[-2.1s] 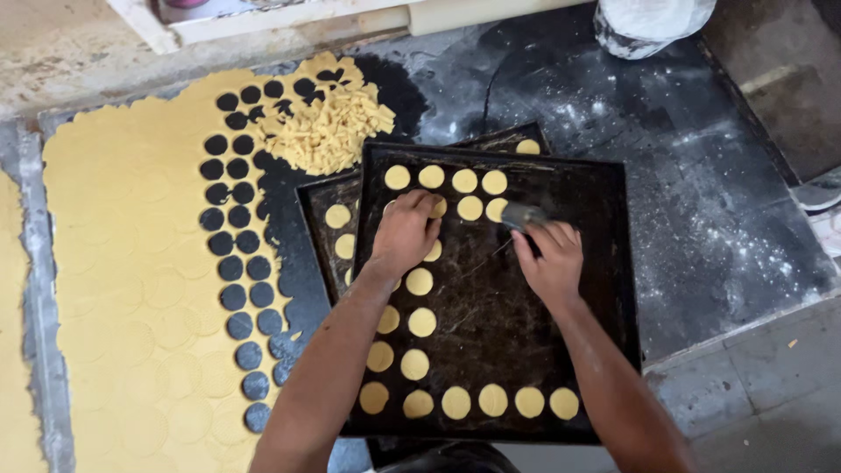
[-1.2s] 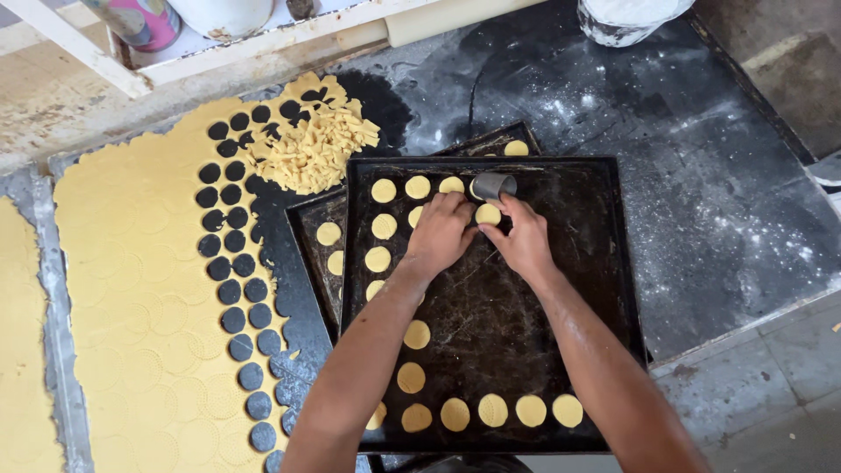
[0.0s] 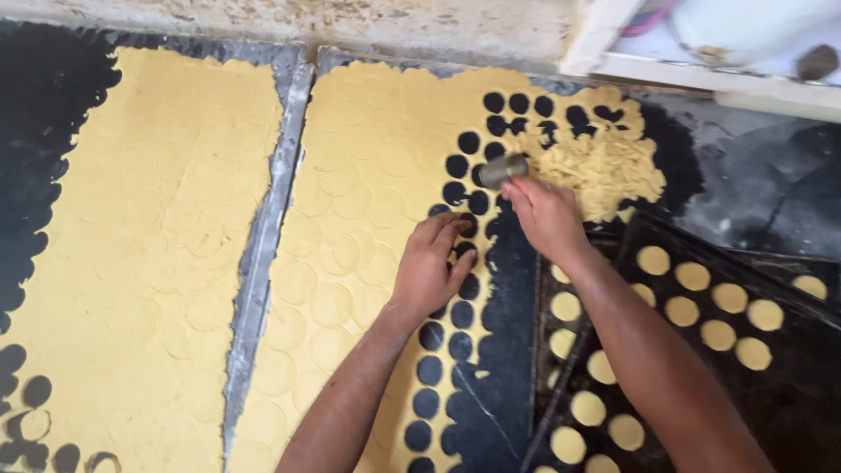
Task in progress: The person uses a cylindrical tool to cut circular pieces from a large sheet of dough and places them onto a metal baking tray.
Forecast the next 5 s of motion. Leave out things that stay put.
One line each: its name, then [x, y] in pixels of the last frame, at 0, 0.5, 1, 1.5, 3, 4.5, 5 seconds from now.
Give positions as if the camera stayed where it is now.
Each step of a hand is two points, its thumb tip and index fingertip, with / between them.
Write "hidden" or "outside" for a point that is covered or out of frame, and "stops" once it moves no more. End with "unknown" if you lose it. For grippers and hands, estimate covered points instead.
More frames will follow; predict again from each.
cylindrical metal dough cutter: [503, 171] [470, 117] [654, 199] [802, 311] [507, 101] [799, 274] [821, 306]
round dough disc: hidden hidden [634, 203] [789, 305] hidden [804, 298] [804, 298]
left hand: [470, 253]/[463, 221] [425, 235]/[417, 212] [506, 263]/[500, 235] [656, 350]/[651, 303] [381, 283]/[369, 249] [629, 435]/[616, 387] [575, 465]/[553, 420]
right hand: [507, 187]/[507, 182] [465, 122]/[473, 129] [688, 200]/[672, 205] [795, 332]/[815, 328] [520, 91]/[517, 100] [783, 295]/[811, 277] [805, 327]/[809, 328]

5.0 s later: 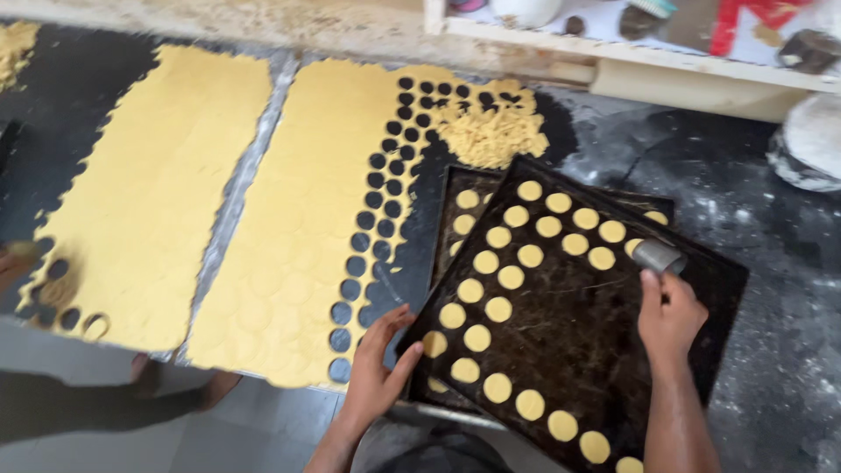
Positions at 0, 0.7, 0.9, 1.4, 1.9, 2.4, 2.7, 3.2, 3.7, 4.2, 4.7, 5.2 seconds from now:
cylindrical metal dough cutter: [658, 256] [346, 362] [326, 362] [350, 328] [453, 355] [534, 382] [474, 366] [297, 334] [373, 312] [574, 387] [470, 355] [304, 306]
round dough disc: hidden hidden hidden [356, 332] [452, 351] [511, 359] stops
round dough disc: hidden hidden hidden hidden hidden hidden hidden hidden [377, 315] [570, 380] [539, 375] [539, 375]
left hand: [417, 344]/[406, 308] [275, 380]/[304, 378] [270, 368]/[324, 371] [300, 373]/[338, 372] [327, 376]/[346, 375] [360, 360]/[370, 342] [273, 352]/[280, 340] [200, 340]/[211, 330] [262, 325]/[273, 317] [370, 342]/[380, 335] [267, 311]/[274, 305] [235, 332]/[243, 324]
right hand: [646, 273]/[653, 277] [344, 383]/[350, 373] [321, 381]/[328, 373] [358, 322]/[354, 334] [476, 367]/[469, 368] [521, 394]/[535, 391] [468, 386]/[480, 378] [296, 355]/[299, 344] [394, 307]/[383, 316] [559, 406]/[573, 406] [462, 376]/[472, 371] [298, 323]/[306, 317]

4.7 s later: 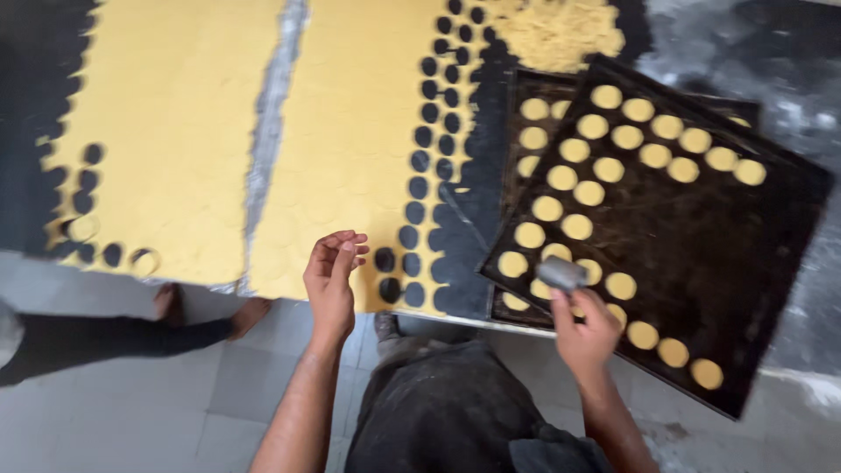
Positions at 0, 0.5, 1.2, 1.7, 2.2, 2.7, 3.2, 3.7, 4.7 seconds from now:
cylindrical metal dough cutter: [561, 273] [382, 236] [504, 238] [623, 254] [388, 222] [394, 209] [544, 270] [694, 265] [650, 213]
round dough disc: hidden hidden [494, 240] [595, 238] [595, 238] [595, 238] [595, 238] [614, 235] [614, 245]
round dough disc: hidden hidden hidden hidden hidden hidden [525, 273] [644, 257] [644, 257]
left hand: [349, 244]/[352, 238] [312, 268]/[317, 259] [365, 264]/[370, 255] [406, 247]/[419, 243] [279, 248]/[291, 241] [272, 252]/[279, 244] [433, 243]/[435, 229] [622, 248]/[635, 217] [595, 237]/[597, 210]
right hand: [556, 294]/[564, 288] [379, 254]/[385, 248] [529, 242]/[515, 249] [604, 263]/[613, 259] [392, 237]/[394, 230] [397, 208]/[398, 217] [554, 285]/[544, 277] [682, 282]/[690, 274] [643, 233]/[649, 222]

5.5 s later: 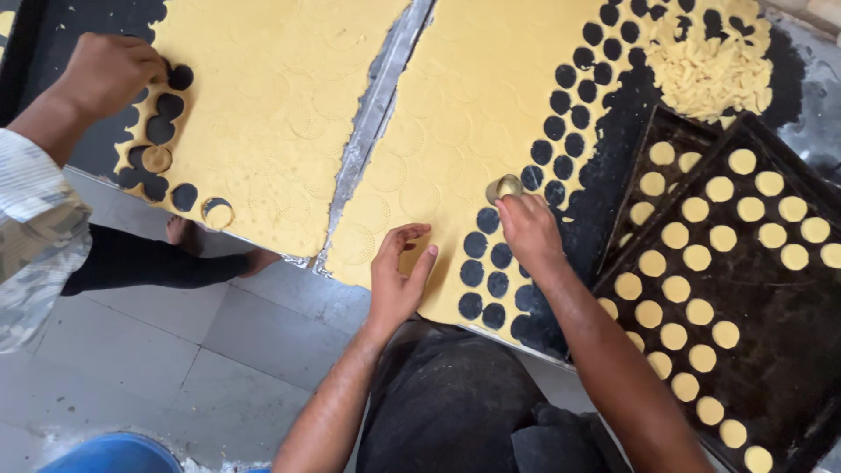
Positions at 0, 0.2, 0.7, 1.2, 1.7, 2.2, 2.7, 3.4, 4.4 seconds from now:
cylindrical metal dough cutter: [505, 191] [518, 190] [710, 308] [779, 305] [534, 183] [524, 170] [778, 278] [561, 197] [664, 300]
round dough disc: hidden hidden [661, 295] [729, 280] stops
round dough disc: hidden hidden hidden hidden hidden [510, 170] [778, 267] [785, 252] [785, 252]
left hand: [431, 249]/[425, 230] [450, 243]/[444, 224] [604, 275]/[602, 253] [612, 287]/[611, 266] [484, 250]/[479, 234] [469, 244]/[464, 226] [562, 271]/[562, 251] [487, 265]/[480, 243] [555, 292]/[556, 274]
right hand: [496, 205]/[504, 207] [525, 193]/[520, 200] [729, 323]/[714, 319] [753, 311]/[766, 313] [533, 199]/[534, 196] [538, 167]/[522, 174] [758, 298]/[765, 291] [563, 218]/[568, 209] [699, 319]/[680, 321]

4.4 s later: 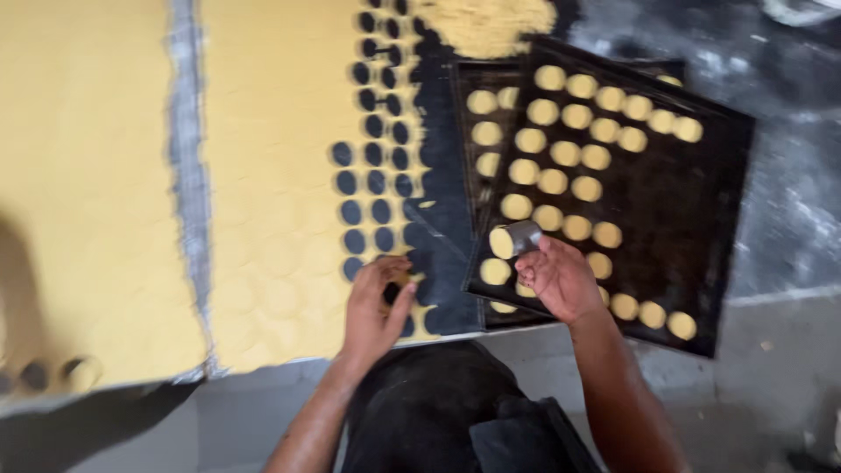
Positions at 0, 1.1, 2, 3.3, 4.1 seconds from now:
cylindrical metal dough cutter: [518, 238] [334, 143] [539, 188] [326, 104] [664, 251]
round dough disc: [501, 242] hidden [597, 186] stops
round dough disc: hidden hidden [520, 192] hidden [605, 157]
left hand: [411, 285]/[404, 268] [341, 287]/[329, 267] [398, 266]/[393, 244] [328, 278]/[320, 257] [525, 267]/[525, 242]
right hand: [550, 241]/[536, 250] [336, 154]/[341, 152] [544, 205]/[536, 204] [324, 105]/[331, 114] [652, 270]/[651, 264]

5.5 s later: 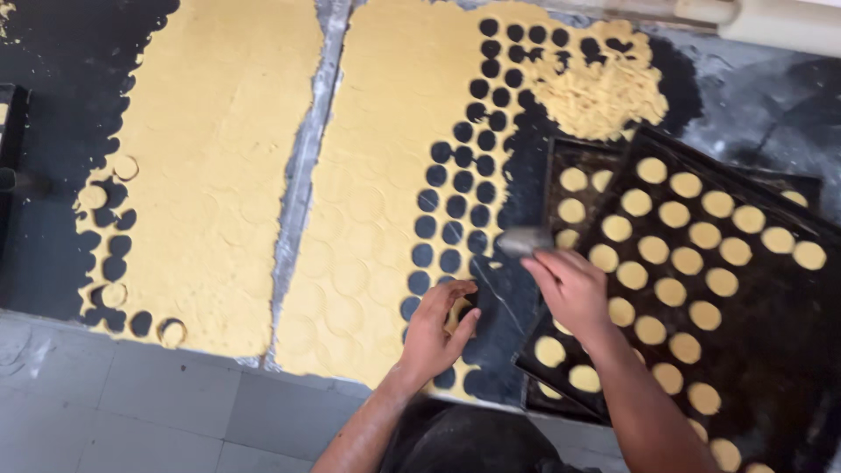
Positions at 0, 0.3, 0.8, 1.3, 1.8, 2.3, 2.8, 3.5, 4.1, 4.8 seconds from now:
cylindrical metal dough cutter: [524, 242] [454, 150] [453, 130] [610, 332] [776, 431] [615, 279] [454, 112] [576, 267] [825, 455] [787, 386]
round dough disc: hidden hidden hidden [589, 335] [750, 419] [743, 402] stops
round dough disc: hidden hidden hidden hidden hidden hidden hidden [559, 271] [806, 431] [793, 420]
left hand: [475, 312]/[470, 286] [418, 289]/[416, 267] [412, 287]/[410, 269] [501, 328]/[502, 305] [593, 353]/[594, 327] [492, 323]/[487, 298] [421, 299]/[419, 279] [471, 306]/[471, 288] [639, 403]/[648, 379] [624, 389]/[630, 372]
right hand: [530, 262]/[537, 253] [454, 163]/[458, 163] [464, 127]/[462, 133] [634, 343]/[626, 347] [759, 454]/[777, 455] [607, 300]/[620, 296] [453, 125]/[456, 122] [598, 277]/[587, 278] [807, 471]/outside [749, 412]/[796, 402]

